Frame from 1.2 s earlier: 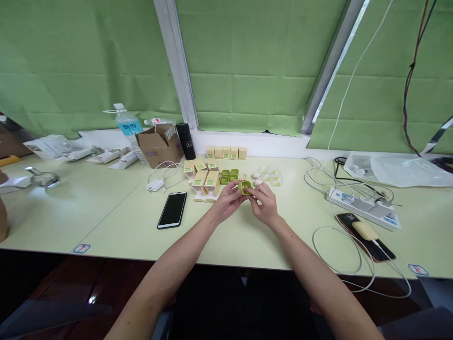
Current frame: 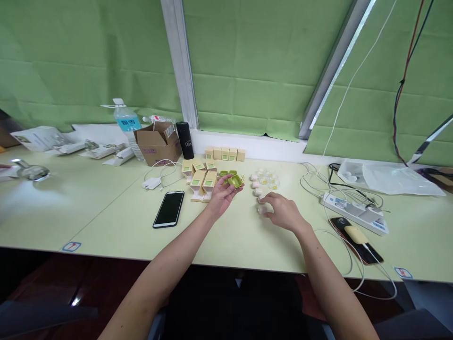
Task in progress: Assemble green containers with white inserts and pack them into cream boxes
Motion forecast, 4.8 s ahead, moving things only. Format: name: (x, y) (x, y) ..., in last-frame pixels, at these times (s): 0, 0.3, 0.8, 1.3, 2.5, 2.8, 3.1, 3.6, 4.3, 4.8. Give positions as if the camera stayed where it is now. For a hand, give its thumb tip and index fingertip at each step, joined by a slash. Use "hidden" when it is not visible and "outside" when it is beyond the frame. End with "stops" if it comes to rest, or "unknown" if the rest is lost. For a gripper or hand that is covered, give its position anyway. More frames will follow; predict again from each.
green container: (236, 181) (236, 181) (241, 185) (242, 188) (237, 188) stops
white round insert: (260, 208) (260, 203) (250, 186) (249, 189) (244, 188) (242, 189) (243, 191) (243, 191) stops
left hand: (236, 187)/(232, 177) (236, 186)/(234, 177) (240, 187)/(240, 178) (244, 191)/(243, 181) (245, 191)/(241, 178) (243, 189)/(247, 184) (246, 196)/(249, 188) (246, 193)/(247, 184) (245, 194)/(247, 188) (245, 196)/(248, 188)
right hand: (268, 213)/(261, 204) (261, 207)/(259, 203) (248, 187)/(247, 185) (247, 191)/(245, 190) (245, 188)/(242, 191) (244, 195)/(243, 183) (246, 196)/(241, 186) (247, 196)/(241, 187) (243, 199)/(241, 183) (245, 198)/(239, 187)

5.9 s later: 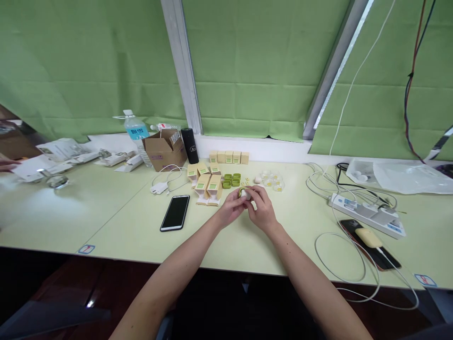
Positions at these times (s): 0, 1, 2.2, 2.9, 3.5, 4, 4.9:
green container: (243, 193) (235, 184) (241, 185) (249, 193) (255, 188) (252, 189) (247, 200)
white round insert: (244, 195) (240, 185) (246, 186) hidden hidden hidden hidden
clear plastic cover: (280, 186) (285, 189) (258, 191) (253, 195) (255, 193) (252, 194) hidden
left hand: (247, 197)/(250, 191) (240, 189)/(236, 179) (245, 193)/(241, 178) (249, 200)/(251, 186) (244, 193)/(242, 184) (248, 197)/(246, 185) (222, 188)/(215, 177)
right hand: (248, 199)/(243, 189) (283, 192)/(287, 184) (257, 192)/(254, 186) (255, 192)/(248, 189) (256, 192)/(257, 180) (252, 192)/(255, 187) (248, 206)/(247, 196)

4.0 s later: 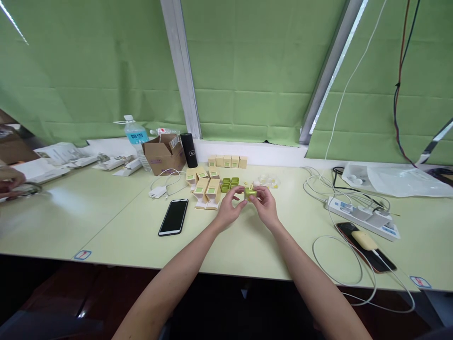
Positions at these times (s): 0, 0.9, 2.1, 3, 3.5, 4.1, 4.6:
green container: (250, 193) (245, 204) hidden (245, 210) stops
cream box with green label: (212, 189) (213, 186) (244, 194) (250, 190) (247, 191) stops
left hand: (247, 201)/(245, 189) (220, 192)/(214, 181) (245, 204)/(242, 183) (242, 203)/(244, 185) (246, 202)/(242, 184) stops
right hand: (250, 195)/(253, 191) (247, 210)/(245, 200) unknown

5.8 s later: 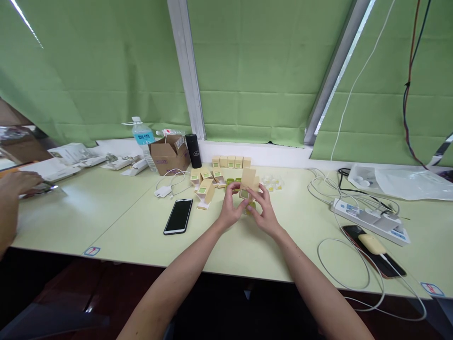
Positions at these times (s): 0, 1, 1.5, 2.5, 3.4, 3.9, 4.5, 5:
green container: (248, 212) (249, 208) (252, 204) (251, 197) (254, 199) (251, 204) (250, 206) hidden
cream box with green label: (246, 189) (234, 196) (234, 198) (250, 209) stops
left hand: (248, 200)/(241, 185) (229, 204)/(232, 185) (237, 203)/(230, 185) (249, 207)/(252, 197) (246, 207)/(249, 194) (248, 207)/(250, 191) (247, 203)/(248, 193) (249, 202)/(246, 192)
right hand: (248, 206)/(246, 191) (253, 203)/(250, 206) (257, 201)/(254, 205) (259, 193)/(257, 195) (261, 197)/(255, 197) (255, 200)/(253, 203) (264, 195)/(261, 195) (254, 202)/(255, 195)

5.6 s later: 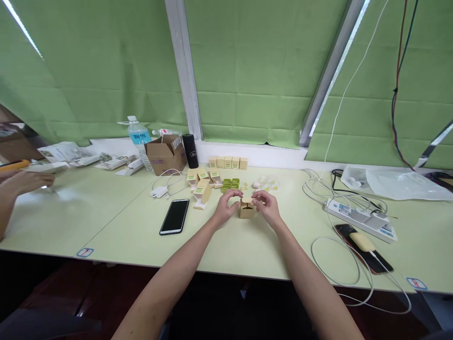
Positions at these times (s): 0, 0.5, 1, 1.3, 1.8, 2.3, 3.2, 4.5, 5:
cream box with green label: (246, 209) (246, 210) (246, 211) (246, 211) (246, 209) (247, 210) (212, 160) (212, 164) (212, 164)
left hand: (241, 202)/(242, 199) (241, 204)/(242, 207) (240, 206)/(242, 210) (240, 207)/(243, 211) (239, 203)/(241, 202) (248, 215)/(248, 200) (214, 164)/(212, 158) (209, 171)/(208, 168) (233, 199)/(235, 199)
right hand: (253, 200)/(253, 199) (252, 205)/(252, 208) (253, 206)/(249, 209) (253, 206)/(251, 211) (261, 198)/(258, 203) (264, 195)/(260, 199) (255, 206)/(249, 208) (253, 208)/(247, 210) (262, 199)/(258, 203)

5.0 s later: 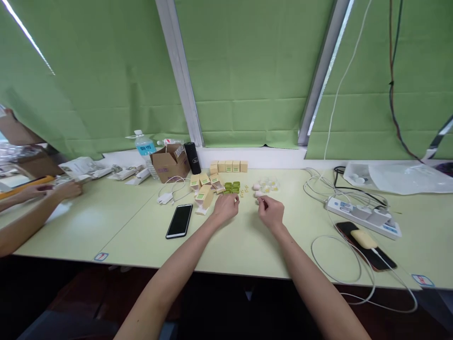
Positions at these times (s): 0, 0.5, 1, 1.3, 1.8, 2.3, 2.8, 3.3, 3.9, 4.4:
green container: (227, 191) (228, 192) (231, 188) (229, 189) (230, 187) (238, 187) (239, 196) (240, 198) (245, 202) (247, 204)
small yellow-green piece: (241, 195) (241, 195) (241, 195) (243, 193) (243, 197) (252, 191) (254, 194) (250, 195) hidden hidden
left hand: (235, 201)/(237, 202) (225, 197)/(229, 197) (231, 193)/(231, 191) (232, 193)/(228, 183) (231, 193)/(230, 183) (240, 192)/(239, 182) (241, 201)/(243, 189) (239, 199)/(243, 188) (243, 202)/(248, 196) (246, 205)/(250, 198)
right hand: (261, 200)/(258, 204) (254, 203)/(253, 207) (246, 208)/(244, 209) (244, 202)/(242, 202) (248, 205)/(242, 203) (255, 196)/(258, 192) (257, 193)/(258, 192) (251, 198)/(250, 194) (252, 201)/(247, 202) (250, 202)/(246, 204)

